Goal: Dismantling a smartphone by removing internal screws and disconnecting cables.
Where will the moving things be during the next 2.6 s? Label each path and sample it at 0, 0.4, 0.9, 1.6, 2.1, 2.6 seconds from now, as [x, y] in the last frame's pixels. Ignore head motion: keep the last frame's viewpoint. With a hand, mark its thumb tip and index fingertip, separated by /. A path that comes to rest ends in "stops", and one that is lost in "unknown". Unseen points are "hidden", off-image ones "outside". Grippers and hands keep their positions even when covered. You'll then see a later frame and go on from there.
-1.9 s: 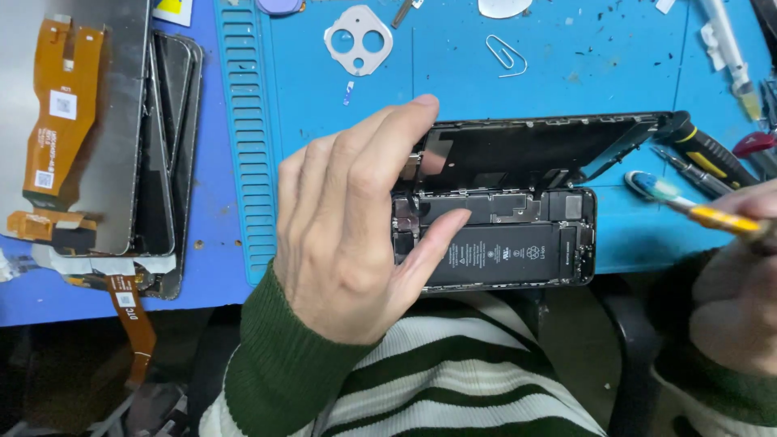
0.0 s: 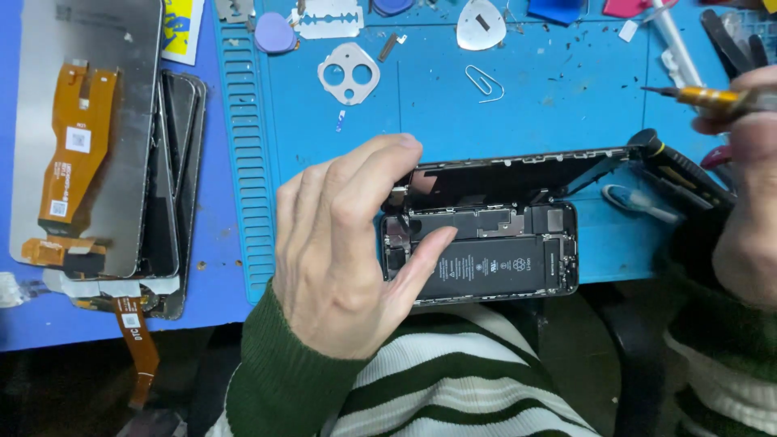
brown and cream handled screwdriver with gold collar: [753, 102] [750, 80] [701, 114] [690, 121] [674, 135] [676, 133]
right hand: [742, 123]/[724, 96] [729, 105]/[726, 73] [640, 102]/[672, 86] [615, 112]/[668, 90] [600, 124]/[644, 99] [581, 134]/[631, 112]

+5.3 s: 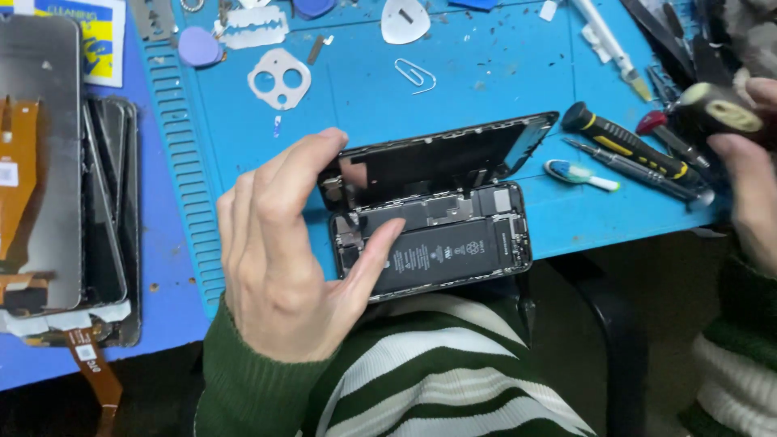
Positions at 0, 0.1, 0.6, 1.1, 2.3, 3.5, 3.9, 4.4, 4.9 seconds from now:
opened black smartphone: [431, 212] [432, 211] [448, 210] [449, 218] [431, 208] [422, 206] stops
brown and cream handled screwdriver with gold collar: [728, 119] [726, 123] [730, 146] [696, 127] [696, 127] [696, 127] hidden hidden hidden
black curved tweezers: [662, 42] [662, 42] [662, 42] [644, 39] [682, 190] [574, 266] stops
left hand: [396, 204]/[327, 148] [398, 206]/[327, 149] [410, 215]/[344, 151] [408, 217]/[344, 156] [396, 203]/[324, 140] [392, 198]/[321, 140] stops
right hand: [725, 131]/[749, 81] [721, 133]/[749, 84] [744, 157]/[763, 135] [670, 42]/[690, 0] [707, 190]/[672, 166] [537, 269]/[549, 254] [534, 269]/[556, 260] [533, 272]/[550, 259] [532, 269]/[548, 259]

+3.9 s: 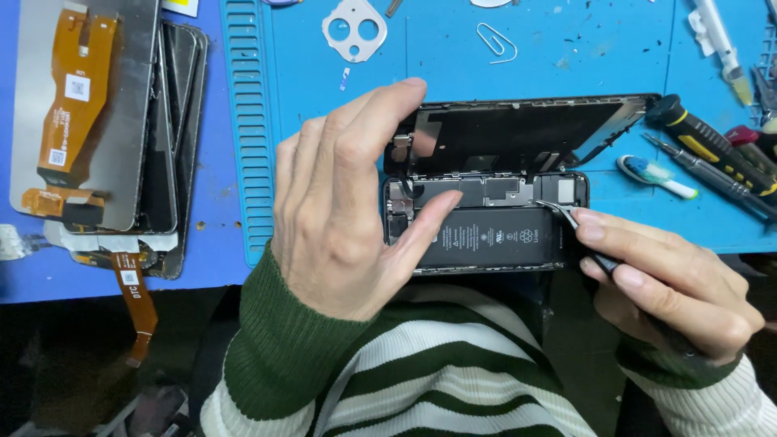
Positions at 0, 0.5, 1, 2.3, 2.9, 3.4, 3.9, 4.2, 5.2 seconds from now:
black curved tweezers: [622, 277] [618, 277] [617, 277] [600, 273] [600, 273] [601, 270] [602, 271] [602, 271] [582, 283]
right hand: [588, 272]/[621, 264] [585, 276]/[614, 263] [584, 272]/[612, 262] [575, 278]/[603, 266] [574, 277]/[597, 263] [571, 274]/[601, 260] [576, 278]/[600, 262] [574, 274]/[603, 263] [558, 280]/[592, 280]

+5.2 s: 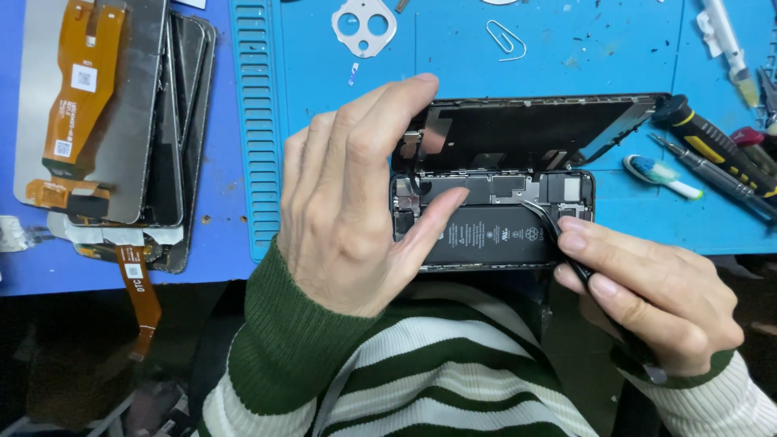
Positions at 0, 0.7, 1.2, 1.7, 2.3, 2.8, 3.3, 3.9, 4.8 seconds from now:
opened black smartphone: [499, 183] [499, 182] [498, 183] [498, 183] [502, 185] [502, 196] [507, 183] [509, 183] [518, 184]
black curved tweezers: [588, 283] [567, 274] [561, 281] [576, 280] [591, 293] [758, 222] [663, 175] [658, 170] [741, 162]
small silver metal connector bracket: [522, 194] [522, 194] [521, 191] [525, 192] [544, 200] [708, 82] [616, 78] [610, 81] [614, 87]
left hand: [464, 169]/[420, 92] [463, 168]/[421, 93] [464, 171]/[423, 92] [463, 170]/[422, 96] [466, 173]/[427, 94] [463, 179]/[421, 120] [469, 172]/[429, 120] [470, 173]/[429, 121] [474, 170]/[431, 109]
right hand: [564, 280]/[599, 280] [545, 283]/[575, 283] [537, 283]/[569, 286] [550, 278]/[584, 282] [564, 286]/[597, 297] [710, 221]/outside [629, 156]/[663, 153] [619, 155]/[661, 145] [678, 132]/[728, 148]

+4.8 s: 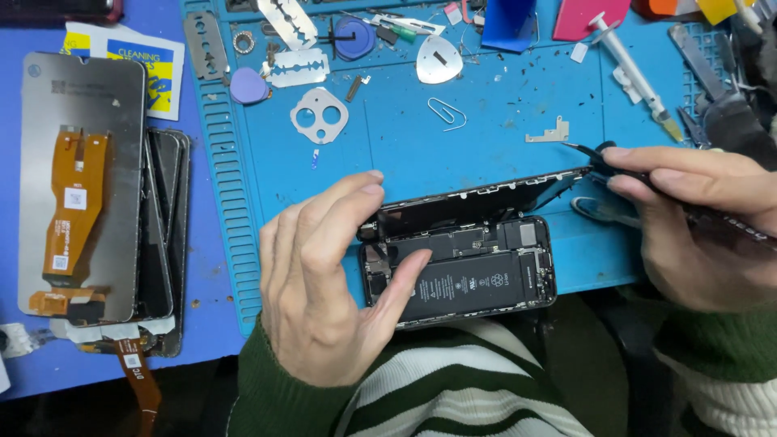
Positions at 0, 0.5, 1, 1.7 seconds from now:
opened black smartphone: [461, 252] [463, 248] [462, 249] [448, 243]
black curved tweezers: [674, 197] [668, 188] [671, 186] [693, 161]
right hand: [616, 171]/[660, 185] [606, 157]/[639, 174] [612, 146]/[640, 170] [699, 190]/[681, 183]

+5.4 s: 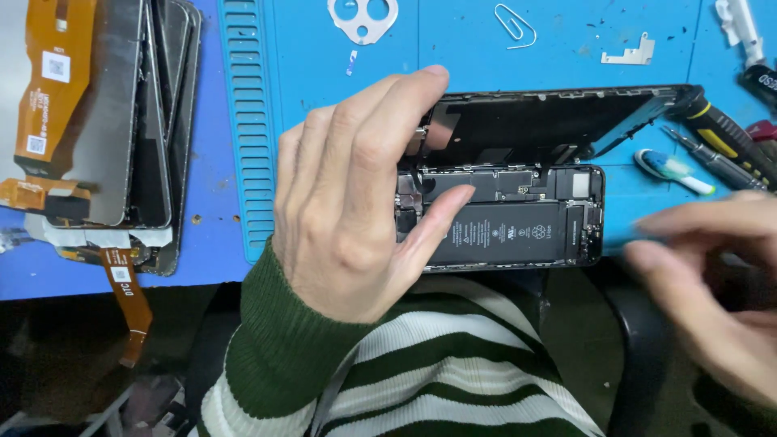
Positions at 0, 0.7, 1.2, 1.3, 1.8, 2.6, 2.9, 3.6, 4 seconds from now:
left hand: [470, 164]/[430, 90] [465, 173]/[433, 90] [469, 173]/[431, 94] [470, 172]/[432, 91] [468, 169]/[434, 96] [465, 172]/[430, 94] [461, 171]/[430, 90] [448, 172]/[430, 90] [452, 165]/[426, 88]
right hand: [632, 258]/[648, 217] [530, 286]/[533, 202] [540, 264]/[545, 192] [538, 255]/[541, 193] [541, 246]/[546, 190] [540, 296]/[526, 200] [541, 267]/[539, 206] [591, 257]/[608, 171] [609, 240]/[604, 224]

